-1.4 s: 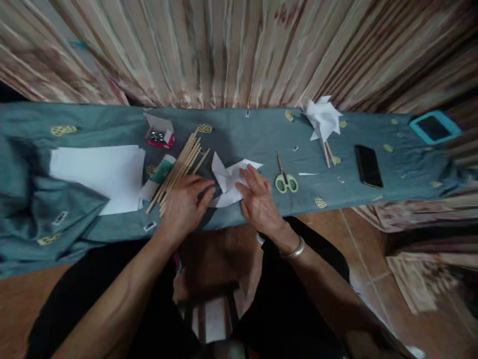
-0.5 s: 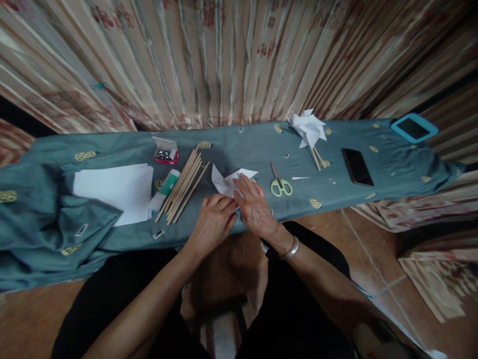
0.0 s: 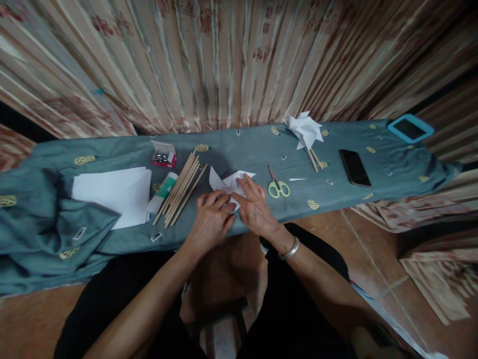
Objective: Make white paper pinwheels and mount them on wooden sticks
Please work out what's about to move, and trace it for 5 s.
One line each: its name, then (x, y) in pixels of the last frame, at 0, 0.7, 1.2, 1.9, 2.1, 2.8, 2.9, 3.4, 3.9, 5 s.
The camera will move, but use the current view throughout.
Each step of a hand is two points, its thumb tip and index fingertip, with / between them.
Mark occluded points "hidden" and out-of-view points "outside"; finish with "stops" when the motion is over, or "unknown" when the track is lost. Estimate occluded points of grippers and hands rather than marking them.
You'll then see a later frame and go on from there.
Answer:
white paper pinwheel: (231, 187) (228, 190) (229, 191) (228, 190) (227, 190) (223, 191) (223, 191) (221, 192) (100, 167) (13, 174)
left hand: (234, 215)/(237, 207) (216, 196)/(209, 185) (218, 186)/(226, 186) (211, 179)/(224, 187) (220, 188)/(227, 189) (231, 194)/(224, 188) (230, 195)/(223, 188) (226, 197)/(220, 193) (112, 172)/(101, 172) (26, 179)/(9, 178)
right hand: (239, 205)/(230, 195) (239, 201)/(231, 196) (239, 199)/(230, 196) (234, 213)/(231, 191) (235, 212)/(231, 193) (232, 216)/(223, 196) (233, 216)/(223, 196) (229, 216)/(221, 199) (202, 183)/(199, 185) (158, 161)/(160, 160)

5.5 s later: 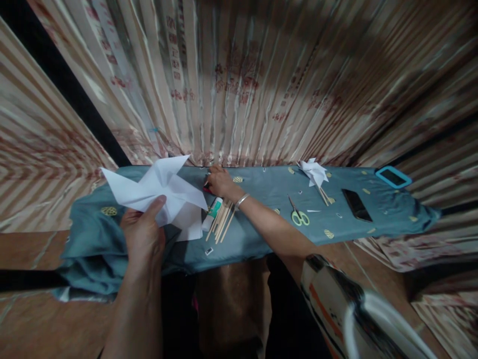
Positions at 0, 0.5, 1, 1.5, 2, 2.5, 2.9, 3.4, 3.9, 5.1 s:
white paper pinwheel: (161, 190) (157, 191) (208, 196) (239, 191) (246, 194) (253, 195) (256, 196) (265, 199) (267, 202) (267, 203)
metal thumbtack: hidden (213, 179) (269, 213) hidden hidden hidden hidden (277, 209) (271, 208) (270, 209)
left hand: (169, 195)/(156, 193) (165, 196)/(151, 196) (215, 200)/(204, 199) (242, 195)/(235, 192) (248, 199)/(241, 195) (254, 200)/(247, 197) (256, 201)/(251, 197) (266, 204)/(261, 203) (270, 208)/(265, 205) (271, 210)/(267, 209)
right hand: (211, 186)/(208, 186) (214, 182)/(211, 186) (264, 213)/(264, 214) (281, 210)/(275, 204) (270, 216)/(265, 216) (271, 216)/(267, 214) (276, 217)/(271, 218) (281, 210)/(279, 211) (274, 210)/(272, 210) (273, 211)/(272, 211)

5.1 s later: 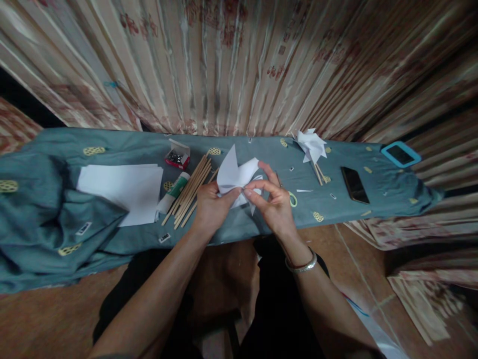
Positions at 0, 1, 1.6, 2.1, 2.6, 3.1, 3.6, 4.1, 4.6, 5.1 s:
right hand: (245, 190)/(244, 191) (243, 191)/(244, 191) (244, 192)/(244, 193) (243, 193)/(245, 192) (244, 191)/(257, 168) (245, 191)/(257, 169) (244, 192)/(255, 171) (242, 193)/(254, 172) stops

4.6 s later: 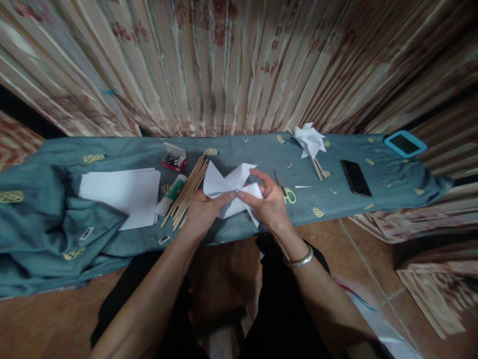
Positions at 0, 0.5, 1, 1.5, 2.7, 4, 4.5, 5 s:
left hand: (239, 192)/(230, 187) (237, 193)/(229, 189) (237, 193)/(228, 190) (238, 192)/(229, 188) (234, 189)/(224, 184) (234, 196)/(227, 195) (230, 196)/(225, 196) (225, 184)/(227, 187)
right hand: (236, 192)/(250, 172) (236, 192)/(247, 174) (235, 194)/(246, 177) (236, 193)/(246, 176) (235, 192)/(248, 179) (236, 198)/(241, 201) (230, 197)/(236, 202) (245, 196)/(248, 202)

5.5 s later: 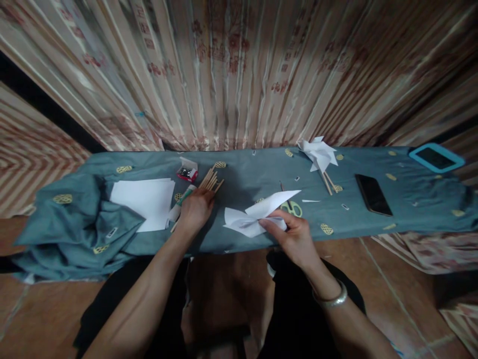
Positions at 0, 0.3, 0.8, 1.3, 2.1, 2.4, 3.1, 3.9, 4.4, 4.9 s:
white paper pinwheel: (255, 216) (259, 213) (256, 219) (248, 227) (257, 224) (260, 223) (261, 223) (259, 214) (260, 211) (258, 215)
wooden stick: (206, 202) (221, 197) (231, 211) (235, 214) (237, 213) (239, 216) (237, 216) (232, 217) (229, 218) (233, 224)
left hand: (211, 200)/(215, 198) (223, 197)/(227, 193) (232, 212)/(232, 208) (238, 218)/(241, 214) (237, 217)/(242, 212) (238, 219)/(243, 213) (238, 220)/(242, 217) (240, 218)/(241, 217) (239, 220)/(239, 219) (239, 225)/(240, 223)
right hand: (260, 221)/(260, 226) (265, 222)/(262, 225) (266, 226)/(259, 223) (252, 230)/(249, 231) (273, 227)/(262, 220) (275, 224)/(265, 216) (277, 223)/(267, 217) (266, 216)/(265, 218) (262, 212)/(265, 211) (261, 216)/(261, 211)

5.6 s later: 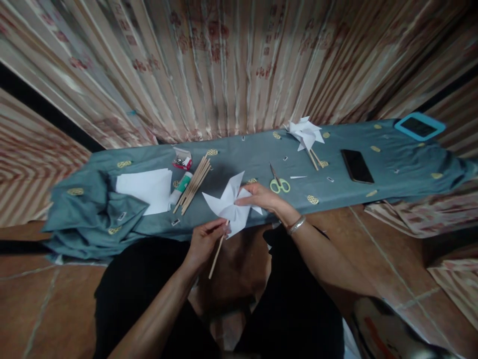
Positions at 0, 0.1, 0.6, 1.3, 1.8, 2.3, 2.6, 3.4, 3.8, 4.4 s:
wooden stick: (221, 240) (222, 241) (227, 245) stops
left hand: (232, 226)/(228, 221) (231, 227)/(227, 222) (233, 232)/(229, 228) (235, 231)/(234, 229) (234, 230)/(234, 229) (234, 230)/(234, 229) (234, 231)/(233, 230) (233, 228)/(234, 229) (232, 236)/(234, 234) (234, 246)/(234, 241)

